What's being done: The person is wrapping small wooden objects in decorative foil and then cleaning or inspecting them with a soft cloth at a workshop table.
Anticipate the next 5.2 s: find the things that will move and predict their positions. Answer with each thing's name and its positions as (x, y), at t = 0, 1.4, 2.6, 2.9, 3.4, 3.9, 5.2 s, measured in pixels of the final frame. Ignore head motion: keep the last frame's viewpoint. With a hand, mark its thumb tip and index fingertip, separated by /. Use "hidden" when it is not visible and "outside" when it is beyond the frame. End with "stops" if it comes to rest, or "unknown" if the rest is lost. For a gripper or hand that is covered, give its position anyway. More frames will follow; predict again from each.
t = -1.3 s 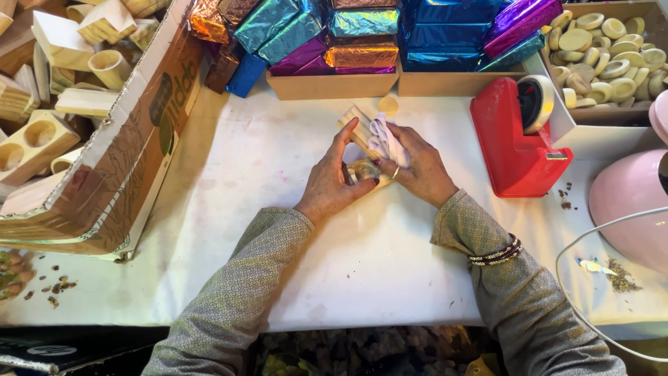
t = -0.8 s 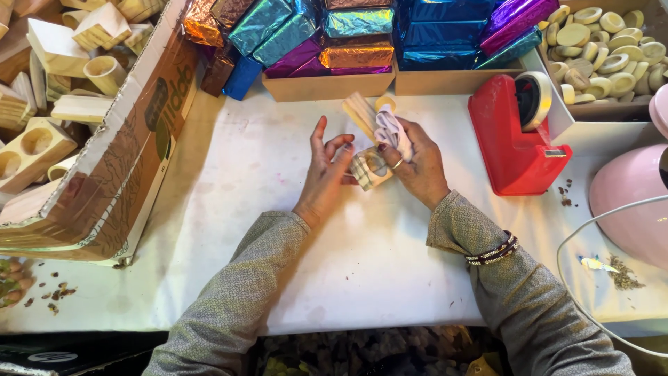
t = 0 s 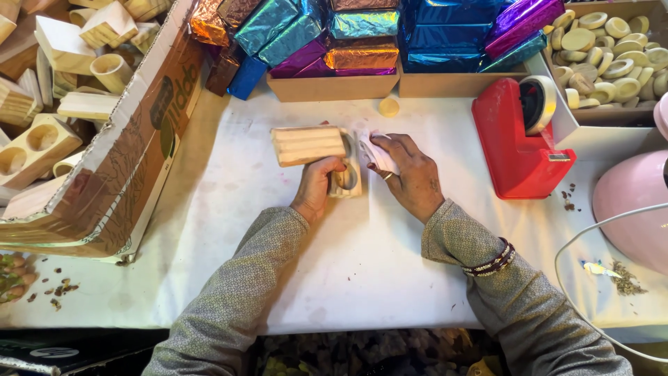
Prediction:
wooden box with swivel lid: (332, 157) (330, 151) (344, 158) (345, 161) (337, 152) (330, 151) (329, 155)
pale pink cloth: (377, 154) (350, 181) (370, 170) (377, 182) (404, 136) (378, 142) (378, 142)
left hand: (340, 162)/(346, 162) (349, 150)/(355, 140) (364, 166)/(353, 127) (364, 172)/(356, 132) (343, 149)/(341, 125) (333, 145)/(336, 136) (338, 149)/(344, 146)
right hand: (380, 170)/(375, 138) (370, 190)/(351, 177) (379, 181)/(367, 158) (375, 170)/(363, 164) (396, 148)/(405, 125) (460, 117)/(459, 109) (599, 91)/(619, 78)

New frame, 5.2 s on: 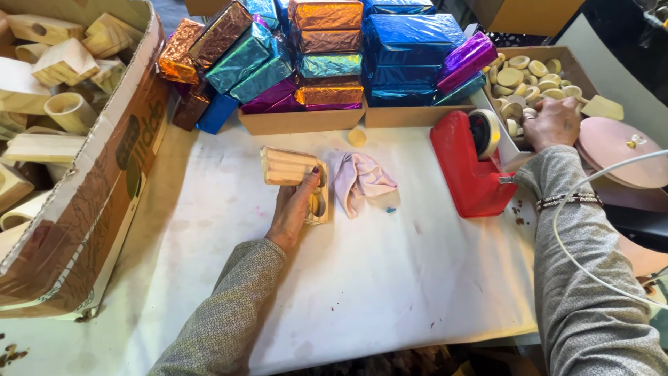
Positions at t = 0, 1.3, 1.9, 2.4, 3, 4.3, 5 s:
wooden box with swivel lid: (305, 180) (317, 179) (321, 179) (329, 188) (335, 192) (319, 175) (320, 177)
small round wooden disc: hidden (366, 164) (359, 179) (361, 191) (364, 206) (352, 216) (366, 176)
left hand: (314, 173)/(317, 170) (314, 164)/(331, 164) (326, 191)/(332, 178) (342, 203)/(349, 190) (347, 217)/(349, 206) (320, 171)/(330, 164) (318, 169)/(329, 163)
right hand: (526, 118)/(539, 108) (360, 173)/(365, 151) (358, 184)/(358, 169) (338, 208)/(359, 196) (339, 202)/(357, 192) (349, 197)/(349, 195) (365, 175)/(362, 165)

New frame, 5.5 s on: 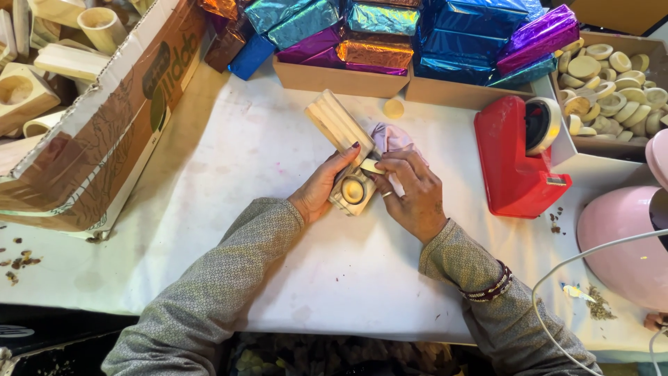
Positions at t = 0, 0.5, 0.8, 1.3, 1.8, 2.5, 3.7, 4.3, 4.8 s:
wooden box with swivel lid: (350, 157) (348, 158) (349, 159) (351, 157) (366, 163) (370, 168) (373, 164) (336, 141) (357, 160)
small round wooden disc: (372, 166) (369, 165) (369, 165) (370, 167) (415, 152) (406, 179) (406, 179) (402, 177) (388, 161)
left hand: (352, 147)/(369, 153) (352, 145)/(367, 148) (352, 146)/(368, 149) (361, 155)/(369, 148) (368, 191)/(378, 157) (377, 194)/(385, 165) (380, 195)/(384, 153) (340, 144)/(344, 131) (360, 155)/(376, 153)
right hand: (378, 177)/(382, 166) (376, 179)/(376, 168) (374, 177)/(377, 168) (373, 177)/(380, 173) (436, 138)/(425, 137) (405, 146)/(396, 159) (418, 137)/(413, 132) (394, 187)/(392, 170) (385, 168)/(400, 148)

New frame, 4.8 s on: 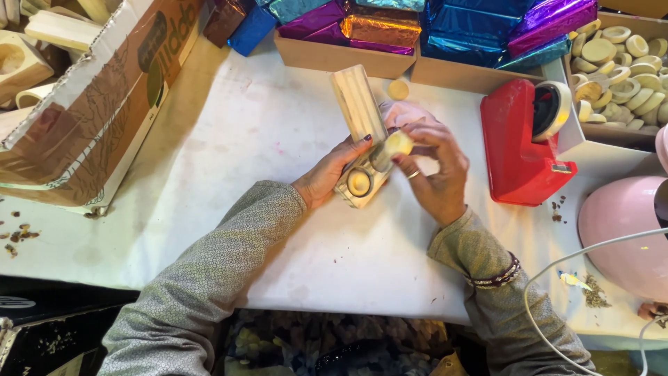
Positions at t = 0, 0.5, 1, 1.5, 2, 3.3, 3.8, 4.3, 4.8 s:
wooden box with swivel lid: (364, 144) (361, 141) (351, 160) (351, 125) (351, 125) (354, 162) (353, 166) (379, 137) (393, 135)
small round wooden disc: (398, 145) (379, 152) (372, 165) hidden hidden (372, 170) (369, 180) hidden hidden
left hand: (367, 139)/(384, 138) (363, 134)/(380, 134) (340, 136)/(305, 105) (386, 173)/(380, 165) (395, 189)/(394, 172) (330, 118)/(327, 93) (324, 105)/(325, 99) (346, 124)/(346, 106) (370, 150)/(363, 130)
right hand: (393, 153)/(410, 133) (382, 164)/(389, 157) (381, 166)/(383, 159) (369, 209)/(356, 197) (364, 206)/(354, 184) (360, 222)/(375, 136) (359, 216)/(375, 133) (376, 175)/(413, 121) (393, 154)/(420, 123)

